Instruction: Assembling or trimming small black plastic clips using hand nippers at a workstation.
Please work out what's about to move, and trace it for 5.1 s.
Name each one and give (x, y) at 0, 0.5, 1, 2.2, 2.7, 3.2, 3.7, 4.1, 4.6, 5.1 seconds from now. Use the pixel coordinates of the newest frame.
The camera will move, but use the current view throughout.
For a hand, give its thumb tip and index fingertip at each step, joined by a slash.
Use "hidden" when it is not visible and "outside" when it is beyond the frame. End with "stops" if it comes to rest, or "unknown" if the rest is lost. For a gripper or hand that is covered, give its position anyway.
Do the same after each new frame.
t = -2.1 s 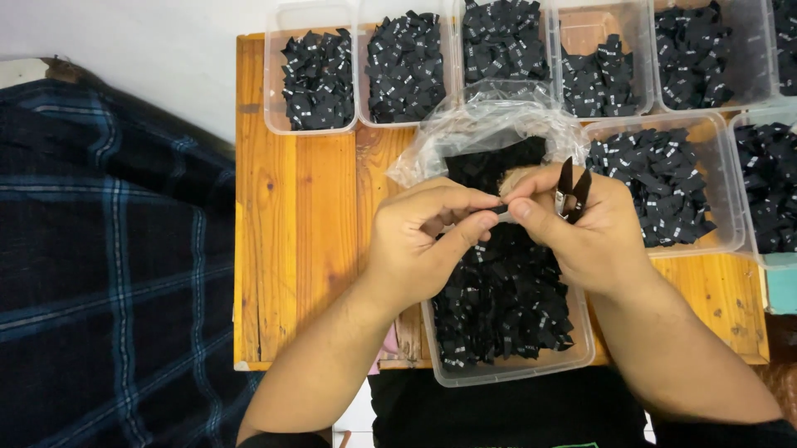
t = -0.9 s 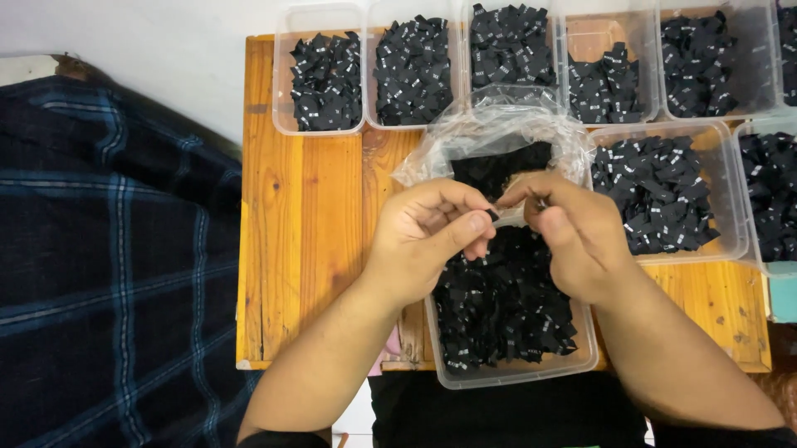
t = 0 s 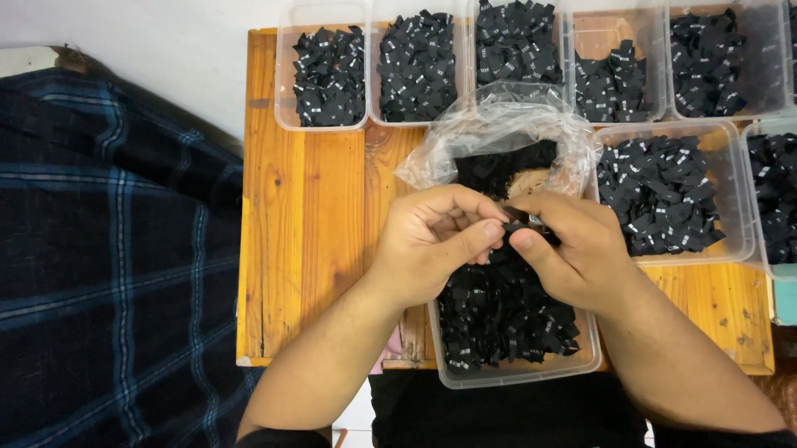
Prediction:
small black label: (506, 227) (503, 227) (500, 225) (489, 204) (490, 204) (491, 202) (491, 202) (500, 213) (502, 217) (500, 210)
left hand: (498, 224)/(502, 217) (499, 225)/(503, 215) (497, 226)/(502, 218) (490, 207)/(490, 194) (492, 209)/(493, 195) (493, 207)/(493, 196) (492, 208)/(494, 199) (501, 214)/(502, 203) (500, 221)/(504, 210) (499, 211)/(501, 197)
right hand: (511, 224)/(503, 214) (506, 231)/(509, 224) (506, 226)/(509, 226) (513, 211)/(507, 221) (513, 211)/(505, 224) (514, 209)/(505, 228) (519, 203)/(510, 232) (518, 214)/(515, 234) (515, 217)/(515, 239) (529, 201)/(522, 222)

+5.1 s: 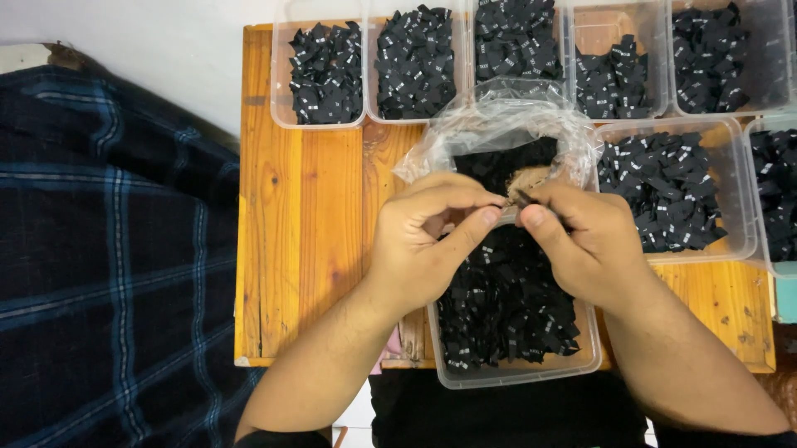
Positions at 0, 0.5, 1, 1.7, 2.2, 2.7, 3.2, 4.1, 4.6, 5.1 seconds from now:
black thread snips: (538, 207) (560, 205) (561, 215) (563, 205) (564, 206) (567, 206) (568, 207) (534, 208) (533, 215) (534, 218)
small black label: (499, 208) (499, 207) (501, 203) (503, 202) (499, 212) (505, 218) (507, 222) (491, 203) (499, 214) (505, 221)
left hand: (498, 209)/(501, 195) (491, 204)/(500, 190) (488, 206)/(489, 187) (492, 210)/(492, 199) (507, 219)/(504, 190) (508, 224)/(510, 199) (509, 225)/(513, 203) (482, 210)/(491, 194) (488, 215)/(497, 210) (497, 220)/(505, 216)
right hand: (529, 198)/(522, 219) (524, 209)/(522, 205) (513, 221)/(514, 207) (514, 208)/(515, 199) (515, 212)/(516, 205) (525, 217)/(523, 212) (531, 220)/(526, 217) (520, 205)/(503, 203) (514, 214)/(506, 216) (511, 218)/(509, 213)

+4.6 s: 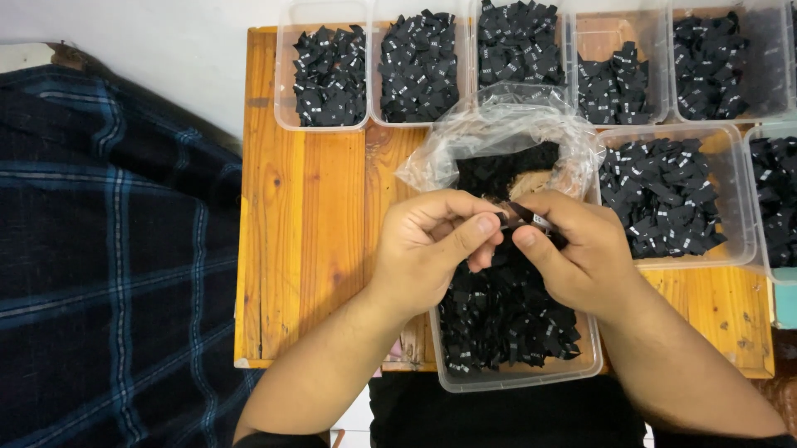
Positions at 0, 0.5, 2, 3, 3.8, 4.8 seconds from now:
right hand: (517, 219)/(509, 220) (514, 223)/(512, 218) (531, 203)/(521, 219) (515, 216)/(511, 232) (521, 210)/(512, 233) (518, 225)/(510, 235)

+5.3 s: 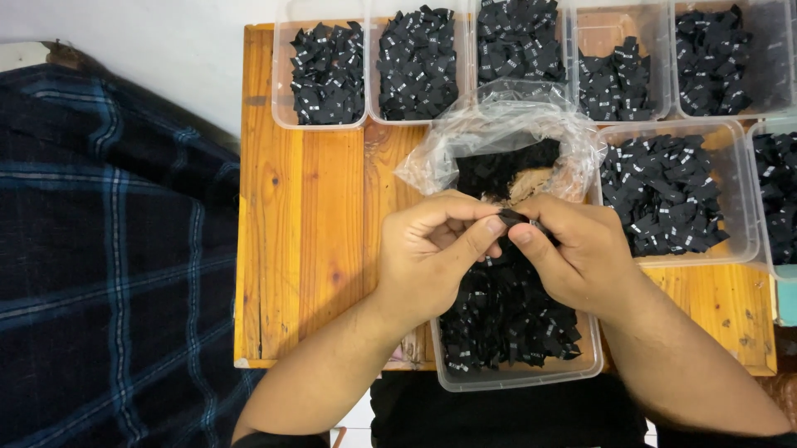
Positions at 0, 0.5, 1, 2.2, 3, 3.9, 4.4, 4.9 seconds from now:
black thread snips: (528, 221) (529, 223) (531, 224) (529, 217) (529, 220) (541, 212) (563, 212) (592, 188)
small black label: (502, 218) (503, 219) (505, 224) (499, 213) (503, 216) (501, 204) (506, 216) (526, 197)
left hand: (498, 220)/(503, 210) (495, 220)/(502, 213) (500, 226)/(508, 218) (493, 217)/(499, 205) (502, 221)/(505, 209) (495, 211)/(506, 196) (507, 226)/(508, 183) (456, 171)/(460, 159)
right hand: (516, 222)/(510, 233) (514, 223)/(512, 236) (513, 226)/(511, 232) (530, 211)/(521, 231) (518, 216)/(513, 227) (523, 210)/(515, 214) (522, 207)/(522, 201) (546, 191)/(542, 189)

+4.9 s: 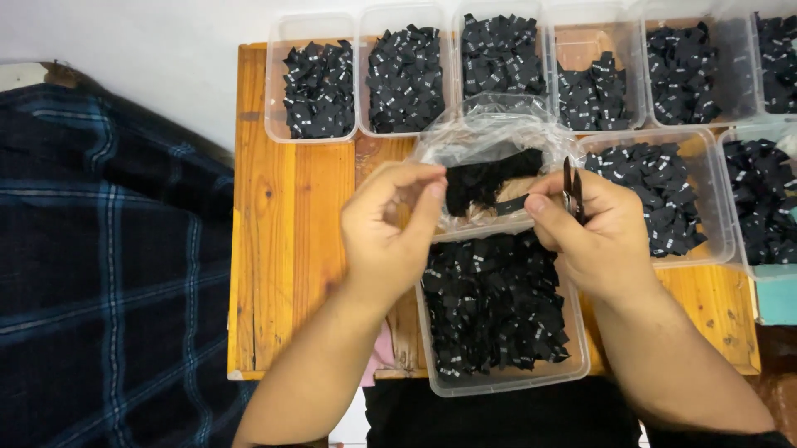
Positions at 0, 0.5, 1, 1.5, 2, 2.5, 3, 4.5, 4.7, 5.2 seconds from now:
black thread snips: (573, 195) (760, 163) (677, 179) (613, 221) (500, 276) (498, 273) (548, 187) (550, 206) (553, 206) (566, 199)
small black label: hidden hidden hidden hidden hidden hidden (484, 200) (493, 215) (494, 216) (493, 210)
left hand: (442, 181)/(446, 170) (412, 154)/(412, 145) (418, 155)/(421, 144) (417, 161)/(423, 152) (427, 165)/(432, 158) (430, 172)/(438, 167) (474, 213)/(486, 172) (492, 221)/(483, 170) (496, 221)/(492, 181) (485, 219)/(481, 176)
right hand: (530, 199)/(526, 198) (710, 150)/(713, 167) (648, 174)/(651, 189) (589, 214)/(564, 204) (504, 287)/(478, 253) (503, 278)/(492, 262) (498, 193)/(497, 196) (505, 214)/(498, 206) (505, 212)/(504, 214) (515, 203)/(514, 206)

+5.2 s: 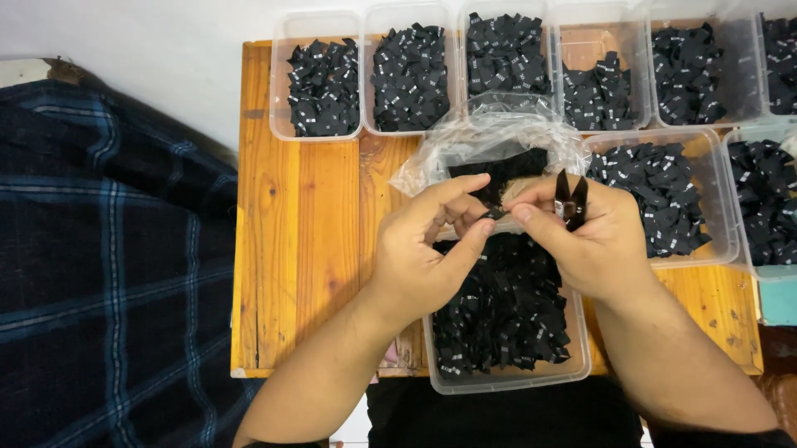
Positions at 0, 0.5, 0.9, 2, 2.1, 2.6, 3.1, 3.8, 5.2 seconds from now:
black thread snips: (569, 204) (568, 203) (555, 207) (559, 205) (559, 205) (555, 208) (557, 209) (553, 212) (524, 201)
small black label: (496, 214) (495, 215) (493, 220) (492, 212) (492, 214) (492, 216) (491, 216) (498, 225) (472, 205)
left hand: (487, 224)/(484, 181) (486, 225)/(484, 182) (493, 228)/(492, 188) (487, 224)/(482, 186) (487, 225)/(483, 187) (489, 219)/(493, 206) (491, 218)/(494, 211) (502, 230)/(503, 232) (469, 206)/(474, 207)
right hand: (517, 207)/(517, 210) (515, 207)/(516, 208) (506, 214)/(509, 216) (507, 212)/(510, 216) (508, 212)/(510, 215) (503, 212)/(506, 209) (496, 214)/(500, 206) (504, 215)/(502, 212) (541, 207)/(491, 210)

